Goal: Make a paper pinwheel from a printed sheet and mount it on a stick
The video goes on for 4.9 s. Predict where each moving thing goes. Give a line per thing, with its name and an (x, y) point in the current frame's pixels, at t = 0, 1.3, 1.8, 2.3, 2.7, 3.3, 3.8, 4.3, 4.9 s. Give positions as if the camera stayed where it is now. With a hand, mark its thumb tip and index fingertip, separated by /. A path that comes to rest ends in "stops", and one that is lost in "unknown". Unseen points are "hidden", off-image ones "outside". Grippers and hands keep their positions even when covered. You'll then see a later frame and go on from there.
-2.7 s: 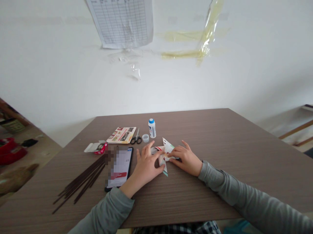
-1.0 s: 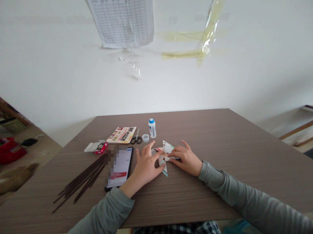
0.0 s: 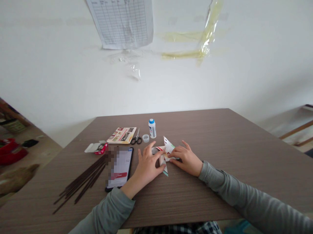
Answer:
left hand: (161, 165)/(165, 153) (161, 165)/(165, 157) (161, 165)/(164, 154) (161, 164)/(165, 158) (161, 165)/(163, 156) (162, 165)/(165, 156) (162, 165)/(165, 156) (161, 165)/(164, 151) (153, 162)/(157, 148)
right hand: (170, 159)/(166, 159) (170, 159)/(165, 158) (170, 159)/(165, 158) (170, 159)/(166, 158) (170, 159)/(165, 159) (170, 159)/(165, 158) (170, 159)/(165, 158) (170, 159)/(166, 158) (175, 153)/(167, 153)

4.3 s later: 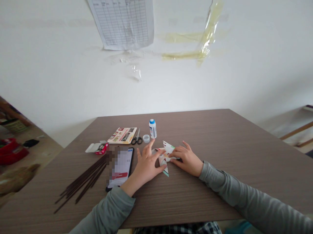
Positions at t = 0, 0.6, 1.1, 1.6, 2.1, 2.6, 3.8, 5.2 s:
white glue bottle with blue top: (153, 129) (153, 129) (153, 129) (153, 129) (153, 129) (153, 129) (153, 129) (173, 133)
left hand: (161, 166)/(164, 152) (154, 162)/(157, 148) (156, 156)/(160, 149) (158, 161)/(164, 152) (158, 161)/(163, 153) (157, 160)/(161, 151) (153, 164)/(158, 152) (154, 164)/(158, 154)
right hand: (170, 159)/(166, 158) (175, 154)/(168, 153) (175, 158)/(165, 157) (173, 160)/(166, 160) (173, 160)/(166, 160) (173, 160)/(166, 160) (157, 132)/(153, 123) (170, 135)/(172, 130)

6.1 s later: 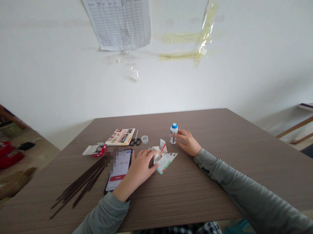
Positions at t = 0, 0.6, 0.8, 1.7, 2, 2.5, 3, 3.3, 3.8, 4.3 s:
white glue bottle with blue top: (174, 133) (174, 135) (174, 137) (170, 142) (169, 144) (168, 144) (168, 144) (171, 142) (175, 138) (175, 131)
left hand: (153, 164)/(158, 155) (157, 166)/(160, 154) (158, 168)/(161, 155) (163, 168)/(163, 155) stops
right hand: (174, 140)/(169, 137) (177, 139)/(168, 135) (178, 141)/(168, 136) (164, 148)/(171, 148) (163, 149)/(170, 150) (164, 149)/(169, 149) (163, 149)/(168, 149) (165, 148)/(169, 147) (173, 141)/(168, 132) (177, 138)/(172, 128)

